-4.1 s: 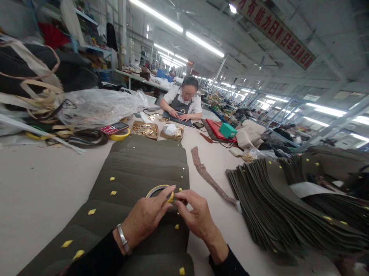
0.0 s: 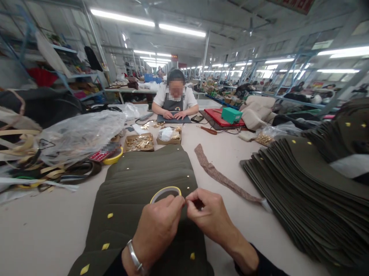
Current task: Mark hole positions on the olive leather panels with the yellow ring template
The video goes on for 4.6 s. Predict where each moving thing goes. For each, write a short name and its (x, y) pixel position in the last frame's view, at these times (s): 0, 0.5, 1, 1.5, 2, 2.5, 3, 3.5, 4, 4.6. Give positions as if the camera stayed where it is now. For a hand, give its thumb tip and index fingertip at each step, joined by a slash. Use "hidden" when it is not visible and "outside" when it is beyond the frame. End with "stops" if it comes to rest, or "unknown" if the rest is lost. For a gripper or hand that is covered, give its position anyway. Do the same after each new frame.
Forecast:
yellow tape roll: (165, 199) (163, 199) (162, 210) (162, 210) (164, 212) (163, 207) (170, 207) (163, 202) (160, 203) (166, 206)
left hand: (182, 206)/(183, 215) (175, 205)/(178, 210) (177, 218)/(180, 224) (176, 218)/(180, 223) (176, 222)/(180, 226) (176, 219)/(182, 212) (182, 219)/(186, 200) (177, 212)/(182, 219) (175, 215)/(180, 219) (175, 221)/(181, 222)
right hand: (195, 201)/(190, 204) (189, 191)/(189, 193) (195, 215)/(195, 216) (197, 210)/(195, 201) (199, 213)/(193, 219) (197, 216)/(194, 226) (192, 214)/(187, 221) (189, 209)/(187, 215) (184, 209)/(182, 215) (190, 195)/(190, 199)

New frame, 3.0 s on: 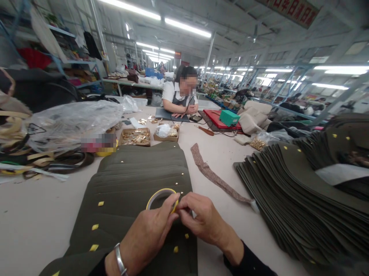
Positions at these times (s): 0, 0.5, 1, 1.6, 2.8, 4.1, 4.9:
yellow tape roll: (162, 202) (155, 197) (152, 198) (157, 201) (155, 204) (159, 202) (147, 190)
left hand: (173, 214)/(178, 196) (168, 207)/(173, 214) (166, 210)/(171, 214) (165, 216)/(171, 218) (162, 215)/(169, 217) (169, 213)/(175, 207) (160, 197)/(163, 197)
right hand: (183, 210)/(178, 216) (180, 205)/(178, 211) (175, 205)/(173, 211) (182, 192)/(182, 196) (184, 194)/(179, 197) (180, 209)/(176, 216) (179, 187)/(177, 191)

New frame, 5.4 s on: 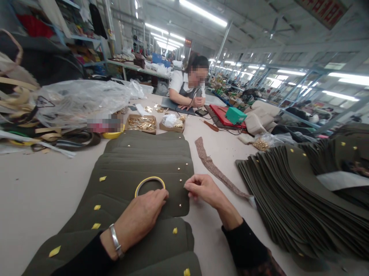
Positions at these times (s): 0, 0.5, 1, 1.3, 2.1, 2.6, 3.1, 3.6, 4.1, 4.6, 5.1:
yellow tape roll: (150, 189) (150, 189) (150, 190) (149, 191) (169, 182) (161, 178) (158, 180) (157, 181) (154, 187) (159, 184) (160, 185)
left hand: (163, 201)/(167, 203) (162, 202)/(166, 204) (163, 202)/(166, 203) (163, 203)/(166, 206) (177, 194)/(186, 176) (173, 187)/(176, 193) (162, 193)/(172, 194) (164, 194)/(170, 197) (158, 202)/(169, 204) (169, 194)/(179, 185) (170, 194)/(175, 194)
right hand: (185, 187)/(185, 189) (183, 205)/(179, 209) (185, 208)/(181, 212) (181, 206)/(180, 208) (189, 194)/(182, 194) (184, 187)/(179, 190) (182, 180)/(180, 183) (184, 179)/(183, 171) (182, 179)/(179, 180) (188, 193)/(182, 193) (181, 195)/(176, 198)

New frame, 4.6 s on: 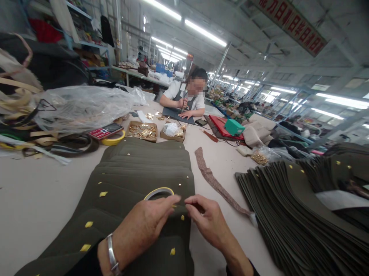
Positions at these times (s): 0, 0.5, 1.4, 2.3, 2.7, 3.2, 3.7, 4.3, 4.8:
yellow tape roll: (159, 199) (160, 199) (155, 191) (159, 201) (155, 189) (155, 189) (157, 194) (162, 198) (158, 199)
left hand: (170, 210)/(180, 200) (170, 210)/(175, 210) (164, 204)/(168, 208) (170, 214)/(171, 220) (165, 199)/(171, 192) (165, 198)/(169, 191) (167, 200)/(172, 184) (171, 209)/(176, 203) (171, 211)/(172, 216)
right hand: (189, 209)/(183, 209) (183, 211)/(177, 215) (182, 186)/(178, 190) (181, 184)/(178, 185) (184, 185)/(179, 185) (184, 184)/(180, 183) (183, 186)/(178, 184) (182, 208)/(178, 213) (185, 205)/(184, 210)

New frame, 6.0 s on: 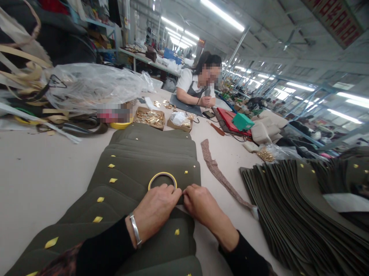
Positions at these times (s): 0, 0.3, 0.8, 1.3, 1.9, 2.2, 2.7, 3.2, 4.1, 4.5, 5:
yellow tape roll: (163, 184) (164, 184) (173, 189) (172, 189) (164, 183) (163, 183) (163, 182) (162, 183) (177, 187) (172, 184) (164, 173)
left hand: (171, 198)/(175, 203) (176, 195)/(179, 200) (183, 200)/(192, 184) (184, 199)/(183, 207) (171, 198)/(177, 201) (171, 197)/(175, 201) (170, 197)/(176, 201) (169, 196)/(175, 201) (186, 200)/(193, 190) (183, 197)/(184, 204) (171, 185)/(176, 187)
right hand: (188, 195)/(184, 198) (190, 208)/(184, 217) (192, 200)/(186, 201) (192, 199)/(189, 202) (198, 191)/(196, 195) (197, 192)/(194, 194) (202, 193)/(198, 193) (197, 191)/(193, 195) (195, 199)/(189, 202) (192, 195)/(190, 200) (197, 174)/(197, 179)

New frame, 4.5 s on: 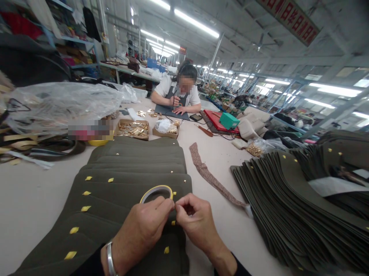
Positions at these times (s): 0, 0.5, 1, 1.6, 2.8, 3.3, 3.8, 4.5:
yellow tape roll: (156, 198) (150, 186) (149, 186) (149, 187) (140, 183) (135, 179) (133, 178) (134, 201)
olive leather panel: (134, 195) (136, 193) (136, 193) (136, 193) (135, 192) (141, 199) (140, 198) (137, 204)
left hand: (168, 210)/(171, 217) (158, 198)/(164, 200) (158, 200)/(164, 200) (159, 200)/(164, 201) (155, 190)/(159, 192) (148, 186)/(152, 185) (145, 186)/(150, 185) (147, 216)/(157, 210)
right hand: (179, 206)/(177, 212) (185, 181)/(186, 186) (186, 178)/(187, 174) (187, 183)/(183, 183) (185, 178)/(183, 173) (182, 181)/(181, 180) stops

